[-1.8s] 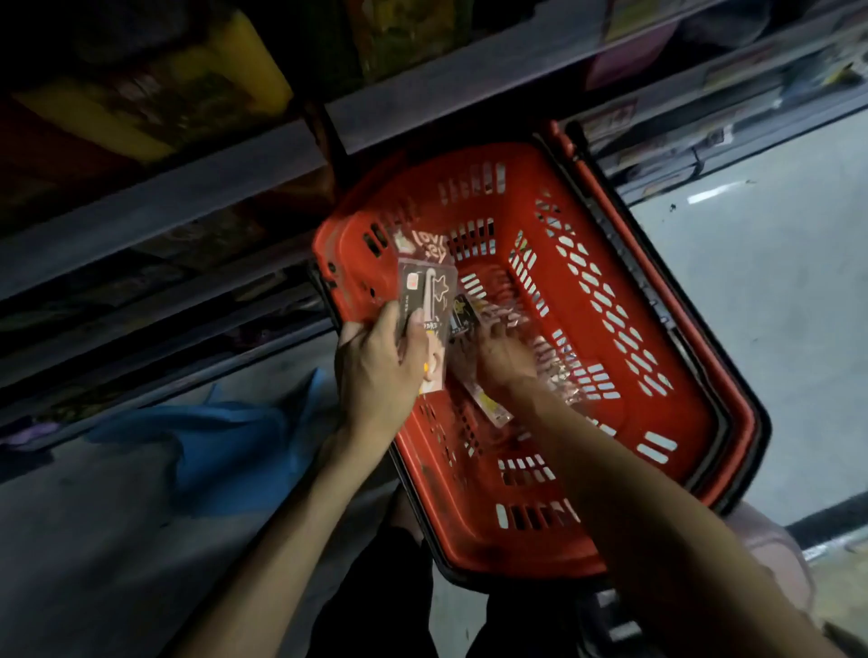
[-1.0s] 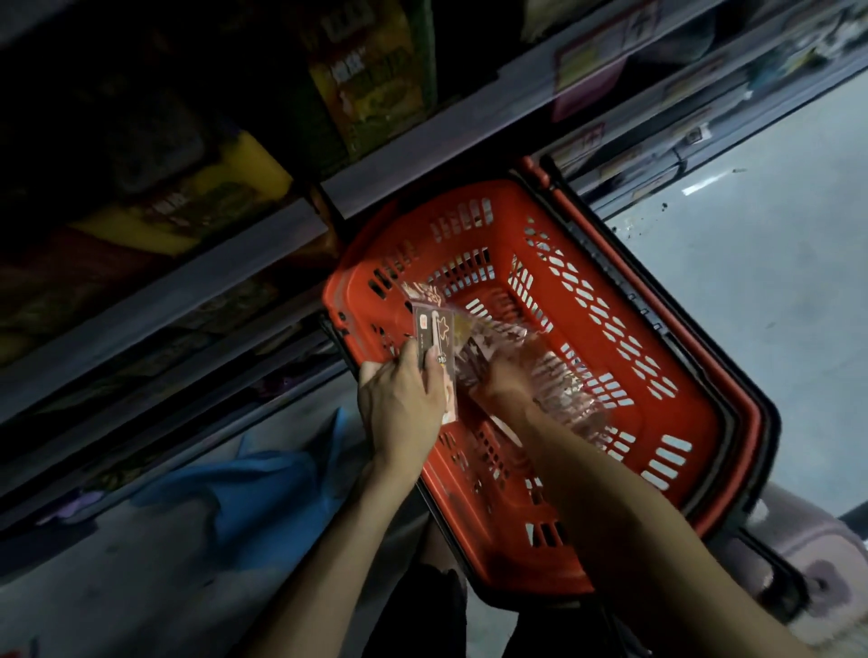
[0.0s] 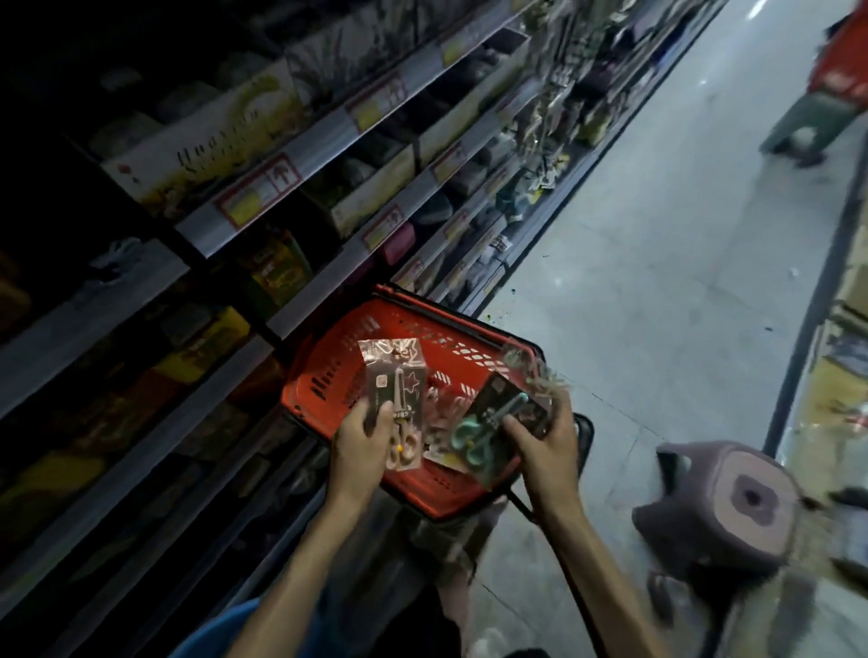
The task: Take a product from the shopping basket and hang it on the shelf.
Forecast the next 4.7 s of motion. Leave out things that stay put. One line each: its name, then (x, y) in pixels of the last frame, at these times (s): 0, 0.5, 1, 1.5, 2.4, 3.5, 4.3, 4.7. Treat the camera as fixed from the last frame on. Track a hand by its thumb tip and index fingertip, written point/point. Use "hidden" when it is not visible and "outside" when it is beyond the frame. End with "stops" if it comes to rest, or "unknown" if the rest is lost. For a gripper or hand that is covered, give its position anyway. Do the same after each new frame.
pink scissors pack: (396, 404) (627, 552) outside hidden hidden hidden hidden hidden
teal scissors pack: (499, 418) outside outside hidden hidden hidden hidden hidden
left hand: (388, 405)/(395, 413) (626, 541)/(626, 530) outside unknown
right hand: (507, 416)/(523, 383) outside unknown

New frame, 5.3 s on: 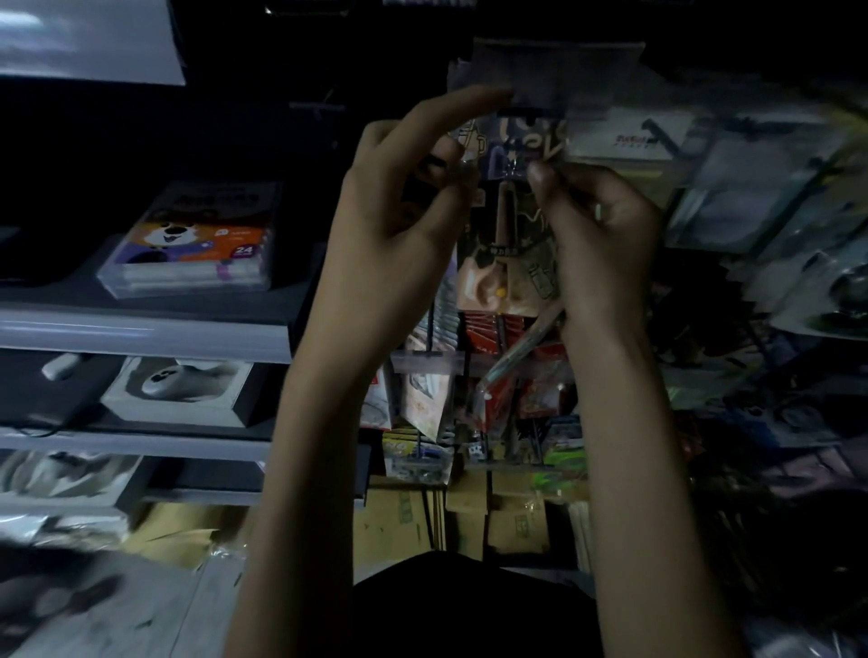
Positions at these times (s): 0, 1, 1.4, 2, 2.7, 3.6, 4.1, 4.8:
pink scissors pack: (505, 224) (502, 231) (495, 245) (500, 233) (493, 213) stops
teal scissors pack: (522, 350) (525, 357) (576, 398) (567, 424) (546, 358) hidden hidden hidden
left hand: (455, 180)/(482, 115) (437, 232)/(427, 201) (446, 264)/(451, 245) (465, 276)/(460, 274) (453, 217)/(452, 222) (453, 227)/(453, 219) (451, 228)/(448, 216) (464, 239)/(457, 228)
right hand: (538, 172)/(536, 177) (540, 165)/(536, 188) (542, 204)/(540, 224) (522, 252)/(539, 260) (510, 194)/(531, 215) (507, 205)/(548, 210) (504, 207)/(538, 226) (509, 204)/(537, 217)

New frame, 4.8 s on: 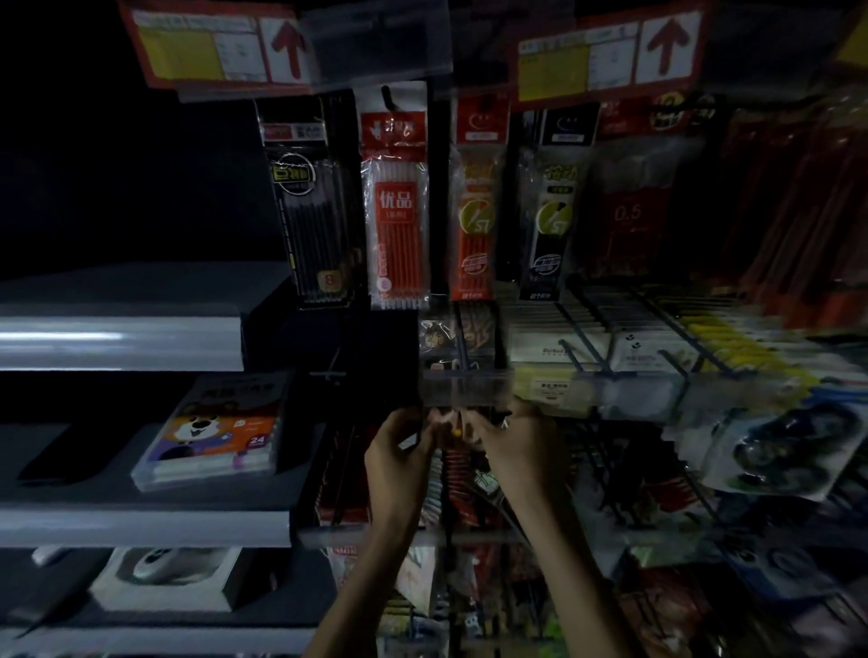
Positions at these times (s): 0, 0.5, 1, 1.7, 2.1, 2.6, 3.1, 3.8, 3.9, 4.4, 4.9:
teal scissors pack: hidden (545, 578) (478, 620) (459, 569) (509, 520) (489, 484) (462, 449) (461, 445) (463, 443) stops
right hand: (470, 401)/(494, 405) (538, 415)/(525, 454) (508, 484)/(494, 509) (492, 503)/(487, 486) (531, 459)/(525, 454) (514, 424)/(510, 417) (484, 385)/(478, 382) (489, 383)/(487, 378) (488, 384)/(488, 380) (488, 385)/(488, 384) (484, 445)/(502, 426)

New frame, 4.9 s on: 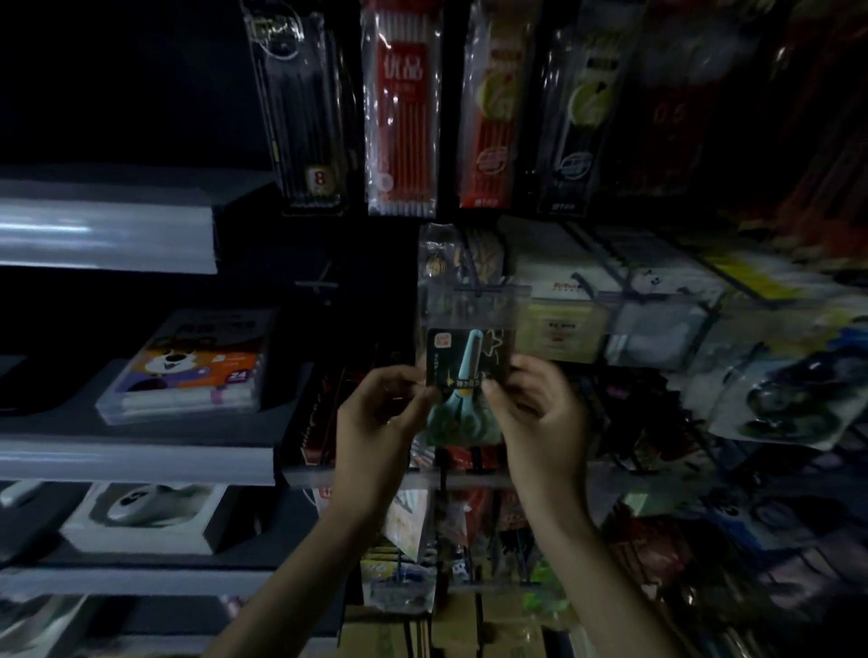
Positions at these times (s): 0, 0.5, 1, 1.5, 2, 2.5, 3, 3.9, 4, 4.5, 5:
teal scissors pack: (465, 369) (464, 364) (459, 344) (457, 350) (458, 344) (456, 349) (455, 346) hidden hidden hidden hidden
left hand: (430, 392)/(426, 383) (428, 388)/(426, 381) (418, 357)/(419, 348) (433, 366)/(417, 351) (439, 366)/(430, 365) (441, 371)/(425, 373) (418, 412)/(398, 398) outside outside unknown
right hand: (487, 380)/(508, 360) (484, 378)/(510, 356) (473, 344)/(497, 330) (463, 360)/(495, 345) (470, 358)/(492, 350) (466, 376)/(496, 351) (454, 430)/(480, 391) outside outside unknown

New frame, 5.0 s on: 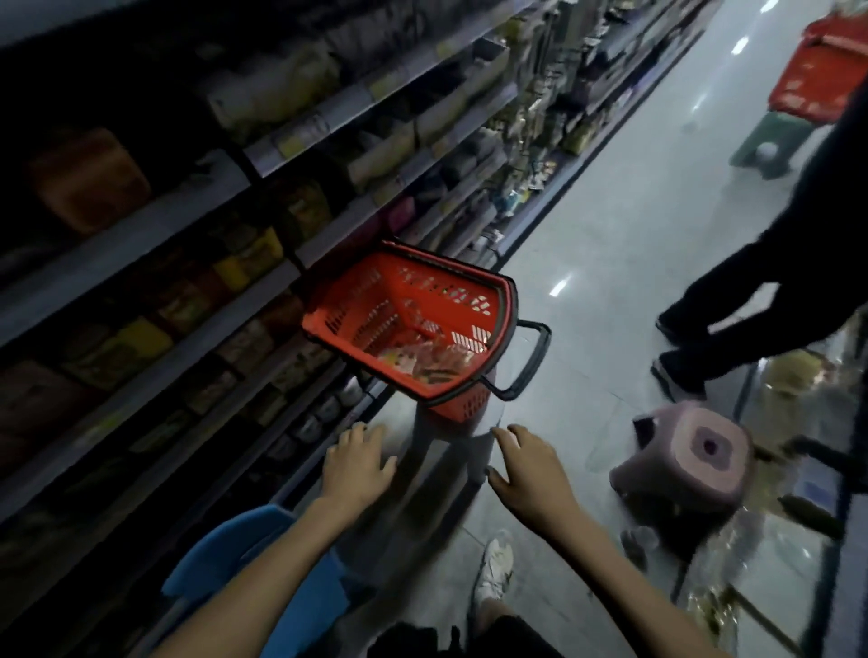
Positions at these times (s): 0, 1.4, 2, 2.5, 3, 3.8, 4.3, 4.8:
teal scissors pack: hidden (431, 360) (429, 353) (434, 355) (423, 346) (381, 305) (362, 306) (363, 308)
left hand: (393, 462)/(379, 434) (394, 366)/(390, 379) (393, 360)/(392, 375) (393, 359)/(392, 373) (395, 358)/(396, 365) (379, 321)/(377, 323) (367, 317)/(363, 325) (367, 316)/(363, 326)
right hand: (492, 476)/(497, 445) (442, 359)/(440, 346) (437, 359)/(437, 351) (448, 360)/(455, 360) (432, 352)/(434, 357) (407, 280)/(403, 295) (402, 359)/(403, 350) (420, 380)/(427, 380)

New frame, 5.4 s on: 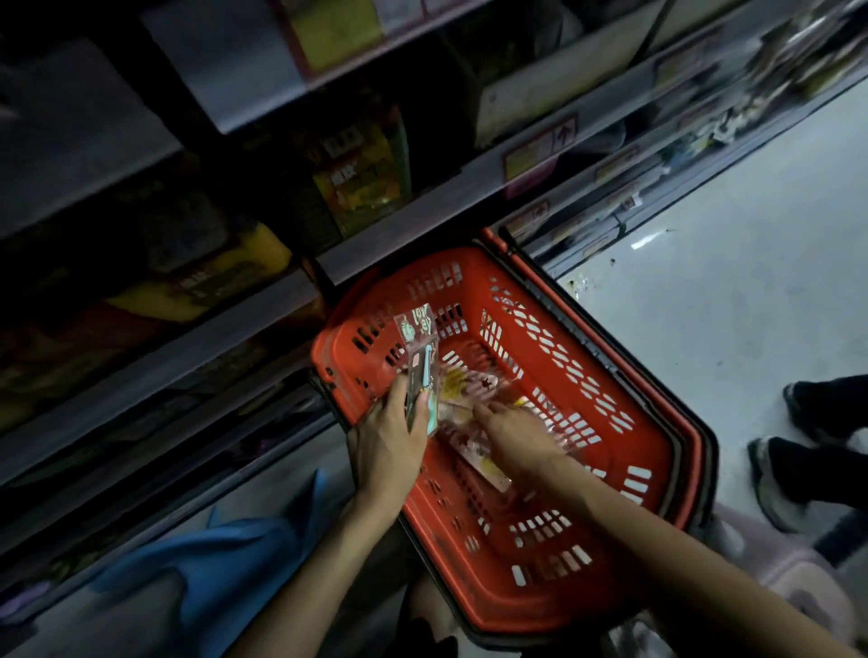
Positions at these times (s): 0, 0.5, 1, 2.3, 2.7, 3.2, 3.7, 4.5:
teal scissors pack: (420, 369) (432, 386) (422, 369) outside hidden hidden hidden hidden
purple scissors pack: (471, 399) (514, 470) (528, 491) hidden hidden hidden hidden hidden
left hand: (423, 393)/(412, 387) (436, 406)/(439, 395) (473, 430)/(461, 390) unknown
right hand: (479, 436)/(476, 411) (508, 430)/(503, 437) (552, 293)/(565, 250) unknown

